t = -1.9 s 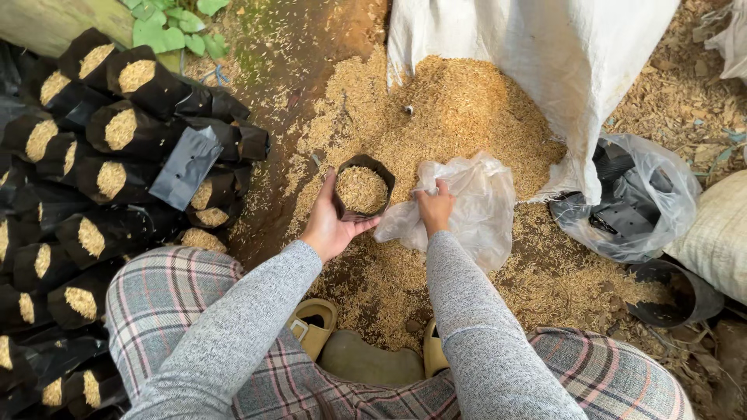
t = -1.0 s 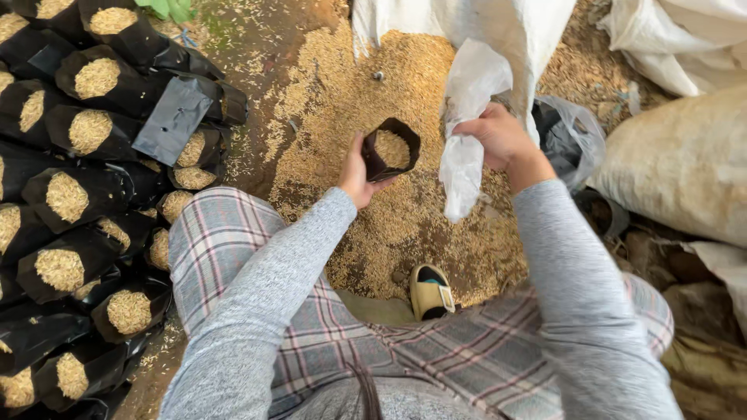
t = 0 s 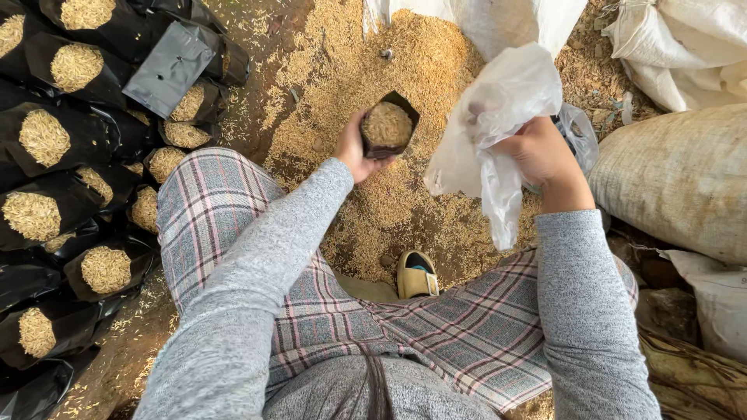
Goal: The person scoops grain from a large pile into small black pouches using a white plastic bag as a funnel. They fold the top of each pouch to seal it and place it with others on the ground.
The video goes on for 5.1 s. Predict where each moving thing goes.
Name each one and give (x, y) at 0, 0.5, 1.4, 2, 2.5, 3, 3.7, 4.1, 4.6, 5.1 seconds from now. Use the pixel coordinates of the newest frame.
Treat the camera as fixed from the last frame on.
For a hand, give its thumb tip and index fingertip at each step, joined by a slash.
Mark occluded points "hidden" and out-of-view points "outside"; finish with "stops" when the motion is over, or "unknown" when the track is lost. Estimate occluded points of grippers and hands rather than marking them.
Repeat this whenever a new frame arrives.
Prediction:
black pouch filled with grain: (388, 126) (360, 121) (352, 124) (393, 128) (368, 123) (387, 129) (407, 142) (414, 153) (387, 143) (365, 148)
white translucent plastic bag: (496, 123) (455, 144) (438, 161) (453, 102) (473, 144) (516, 160) (516, 160) (516, 160) (473, 164) (473, 149)
left hand: (363, 109)/(388, 120) (328, 103)/(349, 119) (322, 103)/(346, 117) (361, 106)/(384, 122) (344, 105)/(376, 119) (353, 118)/(372, 116) (378, 129)/(401, 132) (386, 129)/(403, 139) (361, 125)/(378, 133) (334, 126)/(347, 132)
right hand: (482, 142)/(482, 108) (420, 175)/(413, 160) (385, 175)/(392, 163) (434, 122)/(443, 93) (467, 137)/(471, 133) (427, 126)/(426, 121) (436, 134)/(427, 126) (436, 136)/(429, 131) (442, 124)/(444, 122) (411, 166)/(423, 157)

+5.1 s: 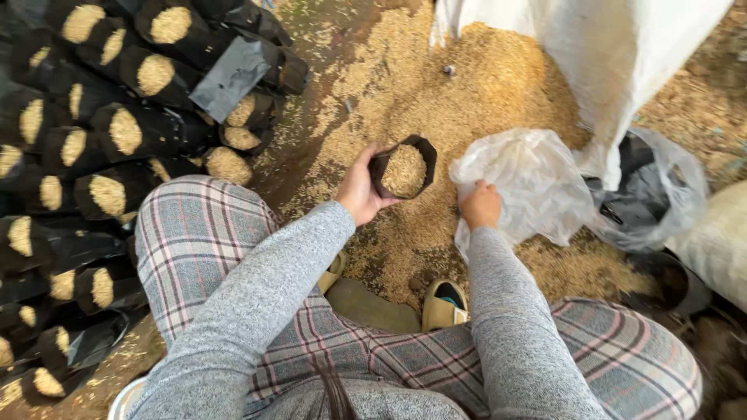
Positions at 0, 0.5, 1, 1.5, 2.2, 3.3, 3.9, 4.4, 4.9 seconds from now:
black pouch filled with grain: (403, 169) (392, 160) (389, 157) (460, 163) (433, 154) (456, 170) (459, 166) (264, 156) (184, 281)
white translucent plastic bag: (523, 187) (484, 194) (476, 204) (533, 166) (539, 180) (504, 185) stops
left hand: (372, 144)/(388, 150) (359, 141)/(379, 149) (357, 139)/(377, 144) (430, 140)/(451, 152) (408, 140)/(423, 146) (430, 154)/(454, 165) (455, 173)/(452, 151) (251, 172)/(266, 148) (205, 266)/(213, 260)
right hand: (461, 190)/(476, 182) (422, 190)/(444, 163) (434, 185)/(451, 173) (506, 170)/(513, 157) (524, 192)/(539, 177) (483, 171)/(483, 165) (478, 158)/(479, 158) (501, 101)/(499, 97) (472, 126)/(470, 122)

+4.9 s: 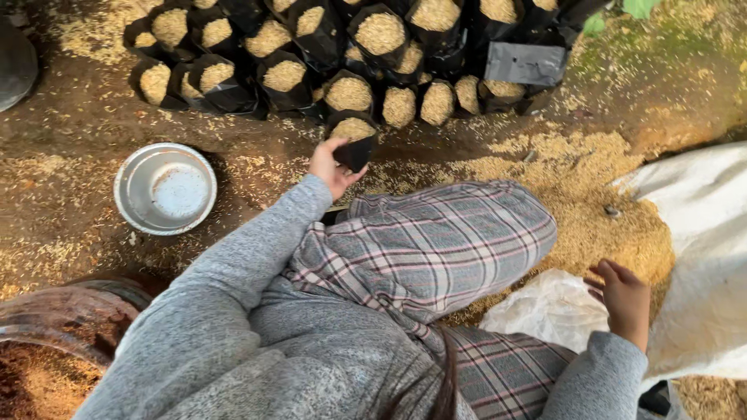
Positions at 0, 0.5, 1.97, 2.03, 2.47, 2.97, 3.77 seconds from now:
black pouch filled with grain: (351, 138) (223, 91) (117, 49) (117, 48) (103, 47) (133, 31) hidden
left hand: (344, 139)/(345, 140) (208, 100)/(223, 103) (141, 57)/(140, 53) (138, 53)/(137, 51) (105, 34)/(96, 49) outside (523, 46)/(551, 23)
right hand: (604, 265)/(600, 260) (584, 273)/(583, 272) (564, 262)/(568, 264) (564, 262)/(568, 263) (564, 258)/(566, 260) (590, 284)/(584, 281) (581, 294)/(595, 285)

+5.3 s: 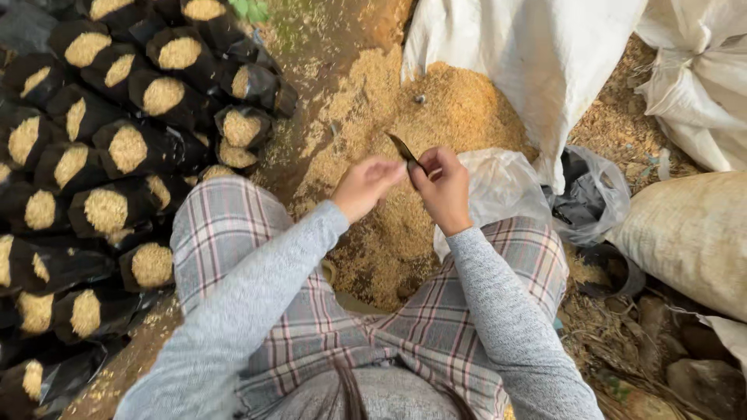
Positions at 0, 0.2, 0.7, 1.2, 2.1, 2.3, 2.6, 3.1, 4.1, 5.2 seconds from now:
empty black pouch: (404, 150) (400, 156) (387, 162) (387, 156) (380, 146) (365, 139) (368, 145) (406, 172) (433, 182) (421, 187)
flat empty black pouch: (407, 154) (405, 160) (398, 163) (405, 156) (432, 145) (445, 143) (424, 172) (585, 217) hidden hidden
left hand: (396, 170)/(390, 164) (378, 148)/(390, 155) (385, 166)/(389, 167) (387, 169)/(382, 168) (362, 150)/(356, 153) (357, 147)/(353, 151) (367, 152)/(362, 156) (402, 171)/(398, 166) (410, 189)/(401, 189) (422, 199)/(414, 196)
right hand: (413, 167)/(423, 166) (413, 172)/(423, 170) (411, 175)/(416, 169) (405, 164)/(408, 165) (447, 147)/(447, 155) (460, 145)/(459, 155) (444, 173)/(448, 176) (600, 215)/(611, 213) (428, 190)/(439, 190) (424, 198)/(438, 199)

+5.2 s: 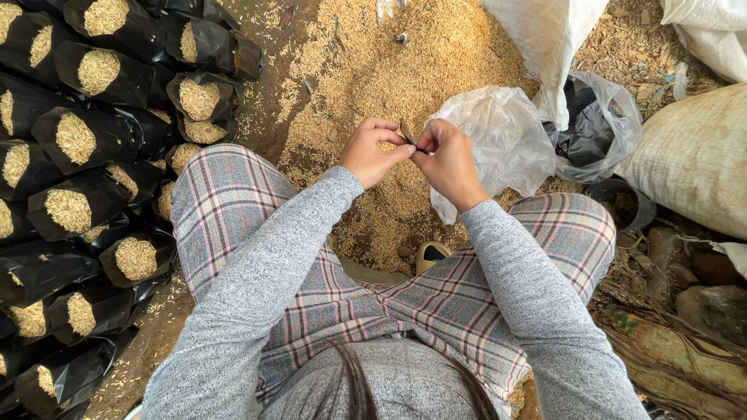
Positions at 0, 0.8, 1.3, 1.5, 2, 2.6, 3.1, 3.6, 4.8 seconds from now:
left hand: (410, 152)/(402, 150) (394, 145)/(392, 145) (388, 148)/(387, 149) (386, 145)/(384, 148) (382, 140)/(378, 145) (384, 145)/(382, 142) (379, 143)/(377, 144) (377, 139)/(372, 141) (384, 141)/(396, 130)
right hand: (413, 151)/(428, 150) (404, 152)/(413, 146) (416, 138)/(421, 136) (422, 135)/(428, 136) (424, 131)/(429, 134) (416, 139)/(423, 139) (425, 135)/(435, 138) (435, 132)/(444, 135) (437, 138)/(447, 141)

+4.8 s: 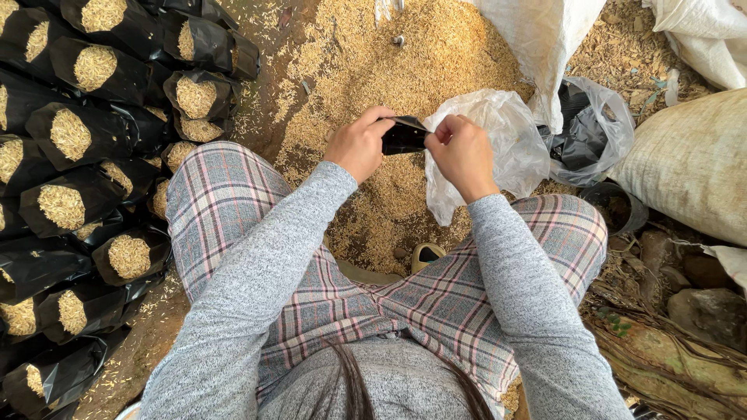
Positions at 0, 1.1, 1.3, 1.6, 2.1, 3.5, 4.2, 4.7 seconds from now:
white translucent plastic bag: (498, 144) (498, 144) (498, 144) (498, 144) (498, 144) (498, 144) (484, 137) (446, 156)
empty black pouch: (404, 135) (395, 144) (398, 144) (397, 145) (397, 146) (385, 112) (373, 115) (372, 124)
left hand: (379, 141)/(392, 129) (390, 163)/(402, 149) (390, 164)/(403, 147) (388, 166)/(402, 147) (385, 165)/(404, 147) (366, 122)/(376, 100) (353, 126)/(363, 105) (352, 124)/(362, 112)
right hand: (433, 137)/(443, 141) (399, 175)/(402, 170) (398, 175)/(400, 169) (397, 177)/(400, 173) (394, 178)/(397, 174) (455, 162)/(462, 150) (430, 183)/(442, 173) (387, 211)/(412, 173)

